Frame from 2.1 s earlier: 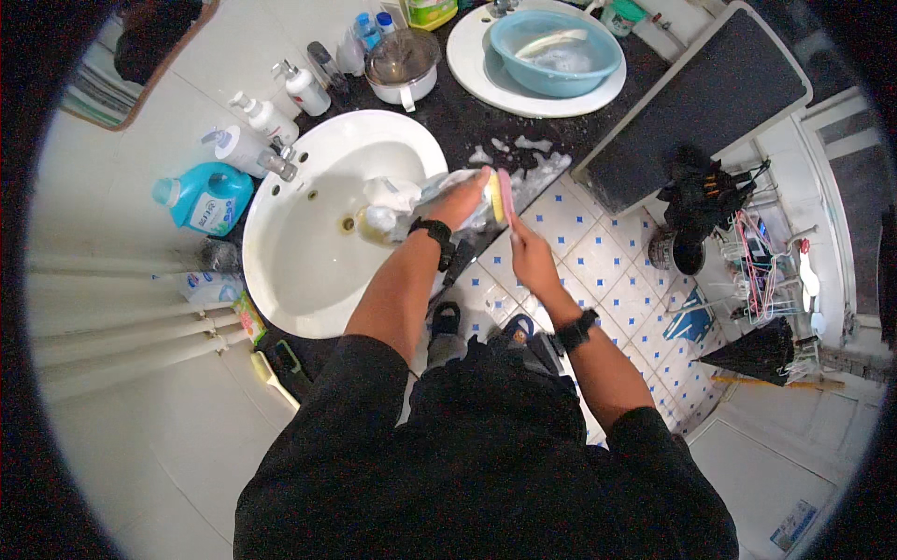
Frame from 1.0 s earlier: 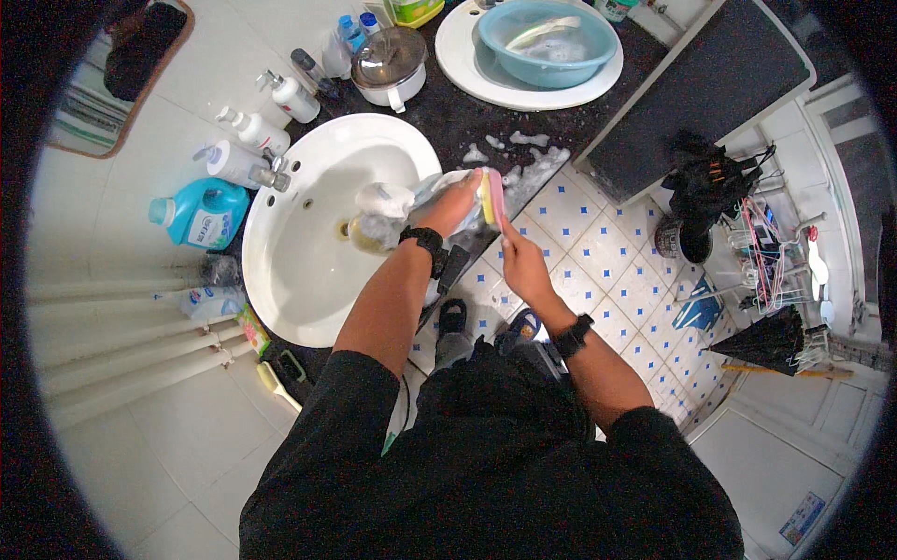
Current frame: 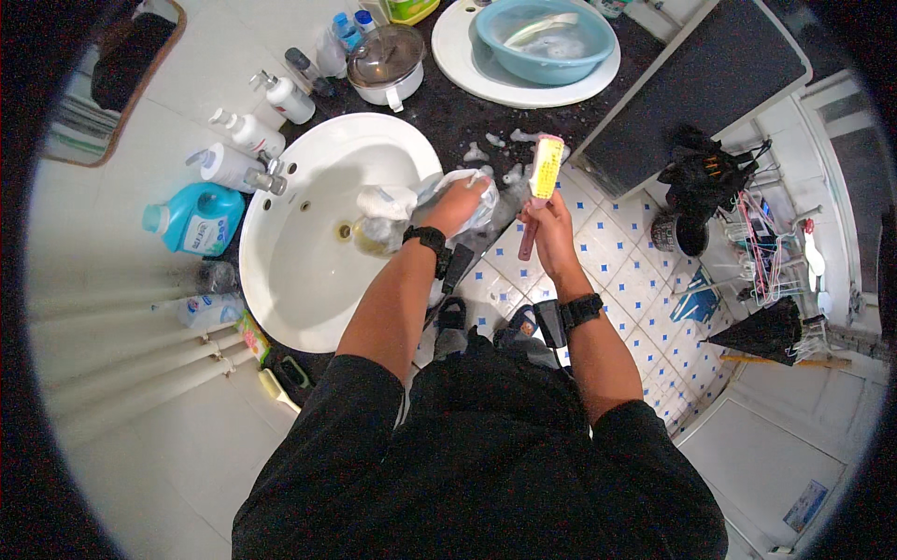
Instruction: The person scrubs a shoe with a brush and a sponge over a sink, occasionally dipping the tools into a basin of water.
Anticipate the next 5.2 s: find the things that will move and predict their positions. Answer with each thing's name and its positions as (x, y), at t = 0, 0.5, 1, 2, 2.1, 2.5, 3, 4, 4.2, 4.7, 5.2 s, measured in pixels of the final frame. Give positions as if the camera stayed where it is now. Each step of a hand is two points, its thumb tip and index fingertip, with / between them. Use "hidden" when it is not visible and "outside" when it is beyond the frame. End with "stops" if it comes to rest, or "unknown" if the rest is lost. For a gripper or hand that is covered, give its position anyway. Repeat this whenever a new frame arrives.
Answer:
pink scrub brush with yellow bristles: (540, 193) (544, 201) (549, 206) (548, 220) (545, 223) (535, 235) (532, 237) (526, 239) (531, 242) (530, 252) (481, 184)
left hand: (488, 178)/(490, 187) (486, 179)/(485, 186) (488, 177)/(482, 177) (488, 174)/(487, 183) (491, 178)/(490, 184) (489, 177)/(488, 182) (488, 176)/(488, 181) (489, 175)/(491, 184) (488, 175)/(491, 182) (485, 176)/(486, 181) (468, 183)/(455, 188)
right hand: (531, 206)/(530, 197) (545, 191)/(541, 186) (552, 199)/(550, 188) (577, 190)/(540, 189) (570, 191)/(540, 187) (546, 217)/(545, 182) (529, 222)/(529, 187) (520, 221)/(521, 196) (543, 202)/(524, 200) (553, 208)/(529, 217) (486, 180)/(492, 163)

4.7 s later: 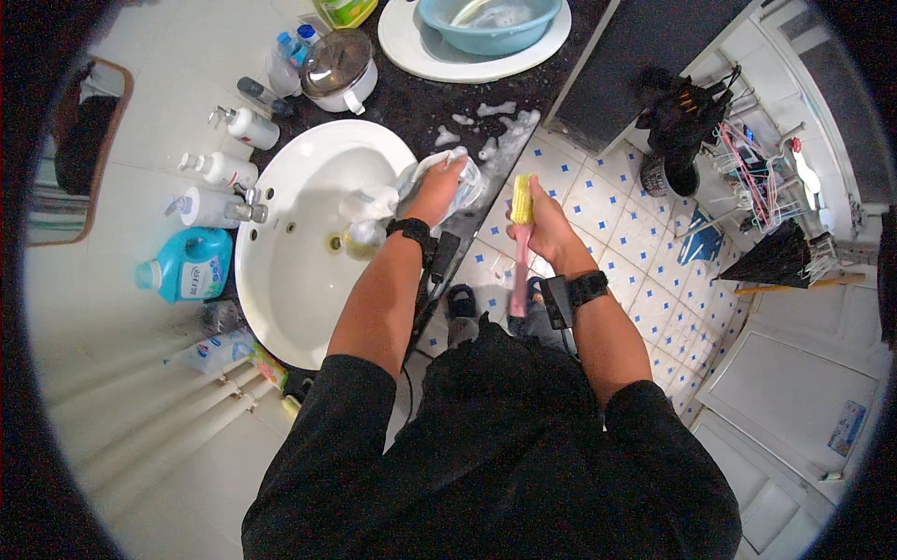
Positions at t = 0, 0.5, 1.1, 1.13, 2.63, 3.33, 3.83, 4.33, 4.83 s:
pink scrub brush with yellow bristles: (521, 224) (459, 167) (467, 164) stops
left hand: (462, 159)/(464, 164) (446, 169)/(435, 177) (456, 164)/(446, 165) (459, 165)/(447, 164) (448, 170)/(452, 170) (452, 166)/(458, 168) (454, 166)/(456, 166) (449, 168)/(453, 168) (456, 163)/(460, 166)
right hand: (535, 176)/(513, 190) (463, 162)/(466, 145) (468, 172)/(469, 148) (472, 171)/(473, 149) (467, 169)/(462, 150) (468, 169)/(464, 152) (467, 174)/(466, 160) (466, 162)/(464, 147) (467, 167)/(467, 143)

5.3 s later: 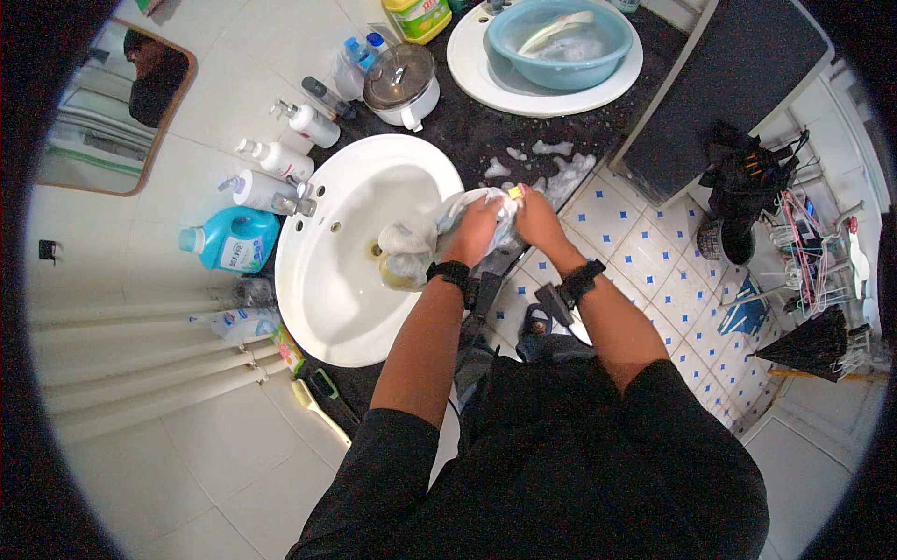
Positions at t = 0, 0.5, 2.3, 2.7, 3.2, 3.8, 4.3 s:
pink scrub brush with yellow bristles: (517, 196) (536, 218) (504, 199) (508, 199) (491, 191) (506, 202) (500, 193)
left hand: (498, 199)/(506, 199) (492, 202)/(493, 201) (488, 209)/(493, 202) (487, 218)/(491, 197) (484, 204)/(490, 205) stops
right hand: (517, 202)/(519, 179) (534, 190)/(525, 178) (507, 202)/(506, 196) (511, 200)/(510, 194) (498, 197)/(498, 188) (510, 207)/(512, 193) (504, 197)/(506, 187)

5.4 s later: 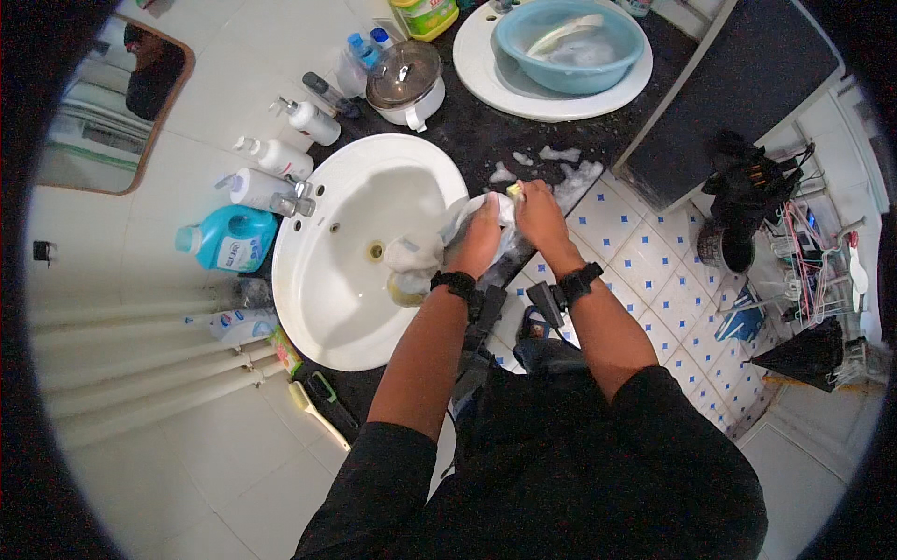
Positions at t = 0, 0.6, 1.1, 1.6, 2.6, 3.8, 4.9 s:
pink scrub brush with yellow bristles: (516, 195) (520, 214) (505, 193) (516, 207) (505, 195) (515, 216) (512, 189)
left hand: (490, 198)/(497, 204) (490, 195)/(502, 206) (484, 197)/(504, 201) (489, 196)/(501, 203) (494, 200)/(506, 206) (493, 207)/(497, 212) (512, 205)/(513, 209)
right hand: (521, 200)/(523, 190) (522, 218)/(522, 204) (514, 202)/(513, 184) (515, 210)/(512, 197) (508, 197)/(509, 189) (521, 222)/(518, 194) (522, 186)/(515, 169)

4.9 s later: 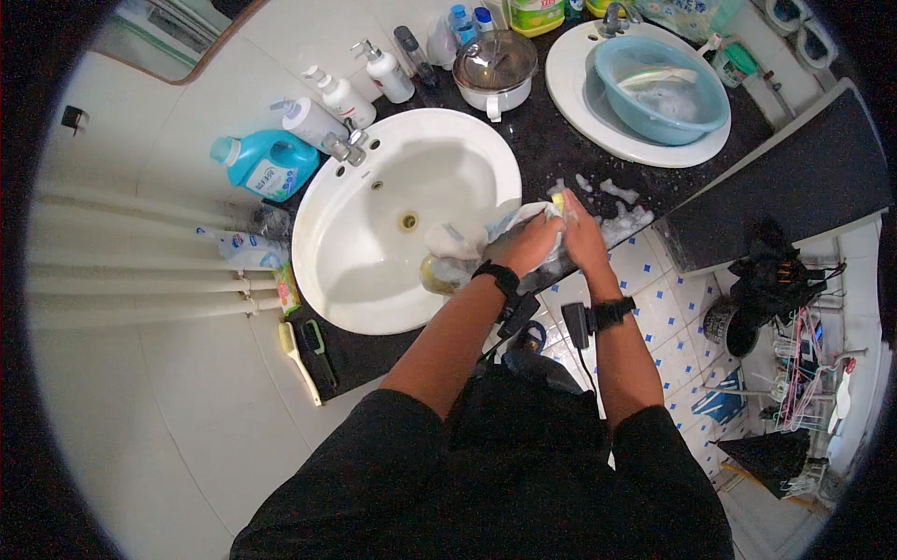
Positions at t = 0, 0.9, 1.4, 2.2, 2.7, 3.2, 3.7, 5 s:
pink scrub brush with yellow bristles: (561, 207) (556, 206) (547, 207) (551, 210) (547, 213) (558, 245) (567, 238) (637, 111)
left hand: (559, 224)/(556, 227) (555, 226)/(554, 227) (555, 225)/(563, 222) (539, 218)/(547, 229) (542, 206)/(561, 209) (539, 214)/(558, 221) (555, 210)/(565, 229) (552, 234)/(546, 229)
right hand: (572, 208)/(570, 189) (570, 216)/(565, 197) (557, 200)/(553, 183) (567, 212)/(562, 189) (558, 215)/(556, 191) (570, 229)/(564, 213) (579, 222)/(576, 206) (641, 121)/(640, 117)

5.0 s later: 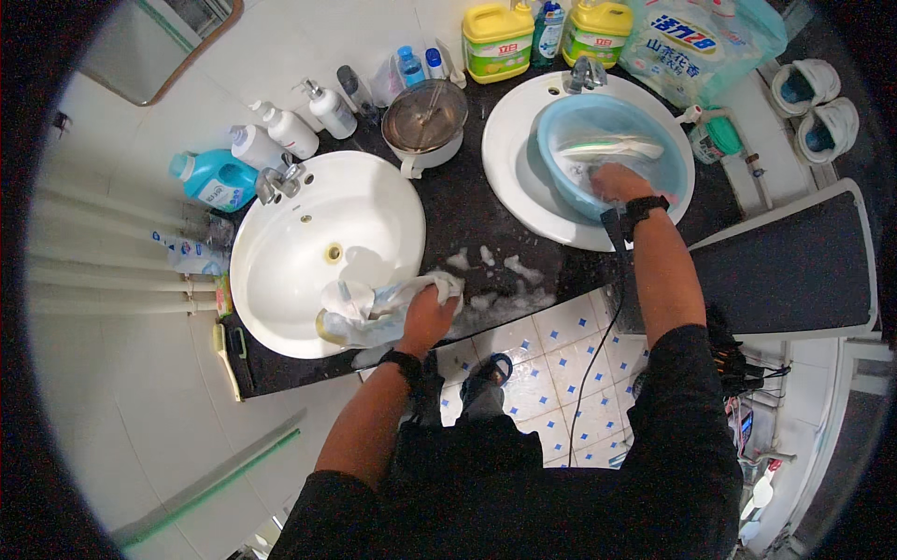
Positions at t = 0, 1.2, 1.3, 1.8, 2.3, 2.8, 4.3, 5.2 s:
pink scrub brush with yellow bristles: (594, 178) (544, 254) (543, 258) (501, 292) (476, 308) (484, 333) (447, 266) (473, 225)
white soapy sneaker: (384, 308) (430, 234) (432, 235) (426, 255) (439, 257) (464, 268) (430, 252) (454, 245)
left hand: (458, 296)/(454, 290) (454, 310)/(449, 292) (453, 311)/(448, 295) (431, 333)/(435, 317) (432, 305)/(439, 335) (426, 308)/(422, 274) (415, 217)/(420, 187) (453, 190)/(460, 174)
right hand: (595, 189)/(597, 184) (548, 251)/(556, 228) (539, 258)/(548, 236) (482, 286)/(498, 268) (456, 299)/(463, 288) (483, 281)/(475, 280) (440, 291)/(448, 248) (463, 248)/(487, 205)

